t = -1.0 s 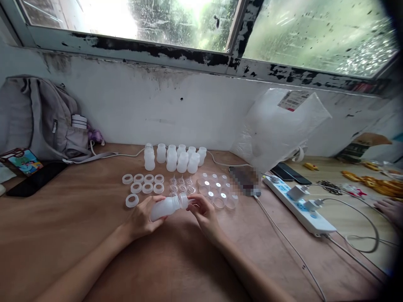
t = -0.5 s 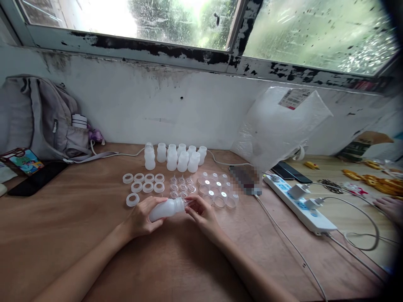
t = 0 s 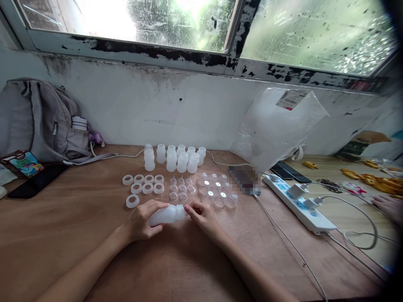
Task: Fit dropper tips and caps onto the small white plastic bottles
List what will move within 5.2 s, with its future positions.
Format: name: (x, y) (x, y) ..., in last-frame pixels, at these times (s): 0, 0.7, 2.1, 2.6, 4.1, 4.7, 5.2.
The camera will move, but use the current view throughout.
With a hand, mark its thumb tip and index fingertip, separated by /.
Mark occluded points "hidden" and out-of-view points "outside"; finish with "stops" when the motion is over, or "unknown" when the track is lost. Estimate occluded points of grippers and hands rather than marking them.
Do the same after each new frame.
white plastic bottle: (164, 216) (164, 218) (174, 227) (182, 219) (169, 212) (171, 219) (173, 225)
screw collar with clear tip: (181, 212) (181, 215) (190, 210) (193, 206) (188, 205) (191, 216) (192, 220)
clear dome cap: hidden hidden hidden hidden (196, 204) (197, 215) (197, 219)
left hand: (162, 223)/(171, 205) (163, 227)/(171, 207) (174, 214)/(188, 223) (191, 230)/(190, 215) (173, 217)/(174, 201) (176, 228)/(178, 210) (176, 234)/(178, 216)
right hand: (186, 207)/(188, 216) (187, 206)/(192, 221) (195, 205)/(186, 188) (189, 196)/(189, 207) (199, 201)/(197, 200) (196, 202)/(191, 214) (197, 205)/(191, 219)

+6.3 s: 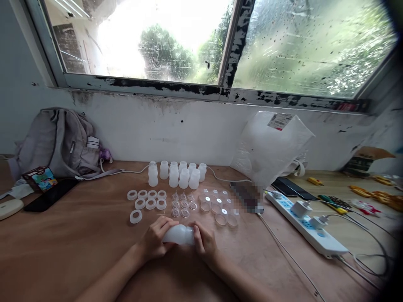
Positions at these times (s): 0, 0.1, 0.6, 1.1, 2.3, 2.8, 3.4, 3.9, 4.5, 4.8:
white plastic bottle: (175, 235) (174, 232) (166, 199) (164, 176) stops
clear dome cap: (193, 237) (191, 232) (176, 184) (164, 164) stops
white screw ring: (136, 216) (136, 216) (136, 216) hidden (141, 214) (162, 213) (170, 222) (173, 224) (175, 223) (176, 221)
clear silicone dropper tip: (184, 212) (184, 212) (184, 212) (184, 212) (184, 212) (184, 211) (181, 217) (177, 222) stops
left hand: (175, 241)/(179, 224) (175, 239)/(178, 222) (163, 215)/(158, 197) (142, 201)/(144, 198) (142, 216)/(145, 208) (163, 218)/(166, 207) (172, 227)/(173, 215) (173, 231)/(176, 217) (173, 229)/(176, 214) (171, 227)/(176, 215)
right hand: (193, 228)/(189, 235) (192, 223)/(188, 228) (170, 188)/(171, 181) (162, 167)/(164, 162) (185, 201)/(182, 199) (189, 213)/(187, 211) (186, 218)/(183, 215) (178, 225)/(177, 220) (180, 221)/(180, 216) (179, 220)/(177, 218)

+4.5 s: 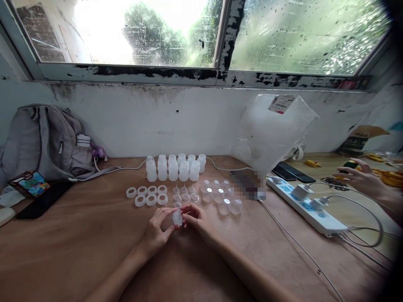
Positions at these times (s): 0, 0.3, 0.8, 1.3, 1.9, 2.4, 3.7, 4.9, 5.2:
left hand: (177, 224)/(178, 210) (174, 223)/(178, 210) (176, 221)/(177, 213) (174, 222)/(176, 218) stops
right hand: (183, 216)/(182, 211) (182, 216)/(179, 213) (181, 221)/(177, 214) (179, 222)/(177, 216) (179, 221)/(176, 217) stops

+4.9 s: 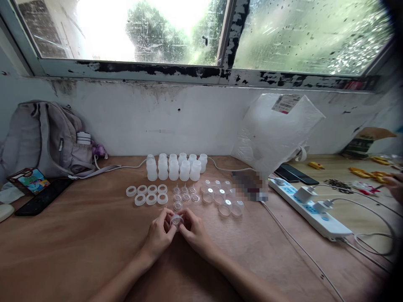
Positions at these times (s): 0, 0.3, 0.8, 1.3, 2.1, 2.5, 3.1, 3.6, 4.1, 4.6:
white screw ring: (176, 221) (176, 221) (175, 221) (172, 221) (186, 207) (187, 205) (185, 207) (187, 206) (182, 209) (180, 214)
clear silicone dropper tip: (177, 221) (177, 221) (176, 220) (176, 220) (190, 206) (191, 205) (189, 207) (191, 206) (188, 208) (186, 212)
white plastic bottle: (174, 170) (174, 170) (174, 170) (174, 170) (174, 170) (175, 171) (169, 218) (165, 216) (166, 217) (166, 222)
left hand: (176, 224)/(175, 220) (175, 223)/(176, 221) (172, 222)/(173, 219) (169, 216)/(175, 213) (171, 186)/(173, 183) (178, 166)/(177, 165) (160, 211)/(164, 208) (173, 223)/(162, 200) (172, 227)/(167, 205) (172, 230)/(170, 211)
right hand: (180, 224)/(176, 219) (180, 222)/(176, 219) (177, 224)/(175, 218) (179, 218)/(177, 217) (192, 205)/(192, 208) (194, 204)/(194, 207) (192, 205)/(193, 209) (194, 204)/(193, 205) (192, 207)/(191, 205) (190, 210)/(188, 209)

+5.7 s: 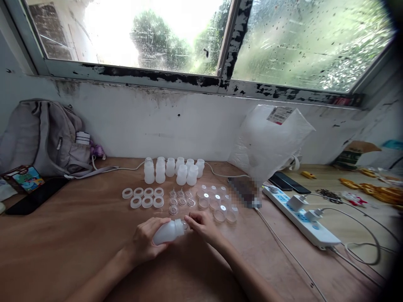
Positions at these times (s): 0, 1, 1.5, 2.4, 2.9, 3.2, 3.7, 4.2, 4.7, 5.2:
white screw ring: (179, 227) (186, 229) (184, 227) (172, 219) (176, 220) (175, 222) (181, 235) (182, 237) (183, 243) (183, 245)
clear silicone dropper tip: (185, 225) (189, 224) (185, 220) (178, 215) (182, 217) (182, 220) hidden hidden hidden hidden
white plastic bottle: (164, 233) (174, 257) (175, 240) (162, 224) (163, 225) (163, 227) (167, 238) (168, 241) (168, 247) (170, 249)
clear dome cap: (219, 216) (219, 216) (219, 216) (203, 204) (185, 218) (184, 221) (187, 234) (188, 237) (189, 243) (188, 244)
left hand: (168, 240)/(171, 221) (185, 256)/(188, 250) (182, 249)/(182, 231) (167, 232)/(167, 212) (165, 233)/(168, 215) (167, 235)/(168, 216) (170, 248)/(174, 225) (170, 250)/(175, 227) (172, 259)/(176, 233) (171, 259)/(175, 235)
right hand: (185, 216)/(192, 229) (179, 230)/(175, 223) (174, 227)/(173, 223) (203, 200)/(203, 197) (188, 217)/(187, 214) (187, 219)/(189, 217) (189, 220)/(188, 230) (191, 225)/(187, 233) (191, 233)/(187, 240) (188, 232)/(187, 242)

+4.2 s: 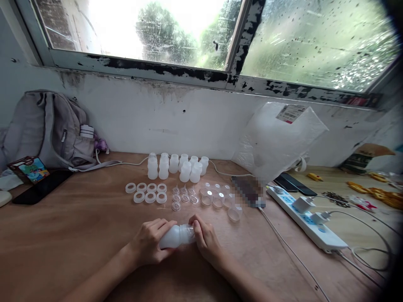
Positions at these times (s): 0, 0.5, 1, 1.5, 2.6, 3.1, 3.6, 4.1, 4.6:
white plastic bottle: (170, 237) (171, 243) (172, 245) (165, 215) (173, 171) stops
clear dome cap: (191, 234) (192, 240) (191, 241) (181, 207) (174, 158) stops
white screw ring: (162, 198) (162, 198) (162, 198) (162, 198) (162, 198) (162, 198) (162, 198) (168, 202) (174, 213)
clear silicone dropper tip: (176, 206) (176, 206) (176, 206) (176, 206) (176, 206) (176, 206) (177, 205) (188, 206) (179, 212)
left hand: (173, 247)/(178, 223) (174, 256)/(179, 229) (174, 255)/(178, 231) (170, 224)/(165, 204) (156, 212)/(160, 209) (157, 211)/(161, 203) (161, 211)/(164, 198) (168, 207)/(168, 205) (176, 220)/(177, 204)
right hand: (195, 222)/(190, 230) (194, 230)/(190, 237) (191, 229)/(190, 239) (176, 207)/(180, 203) (175, 162)/(175, 155) (180, 170)/(179, 163) (181, 213)/(178, 204) (189, 207)/(187, 202) (180, 215)/(181, 209)

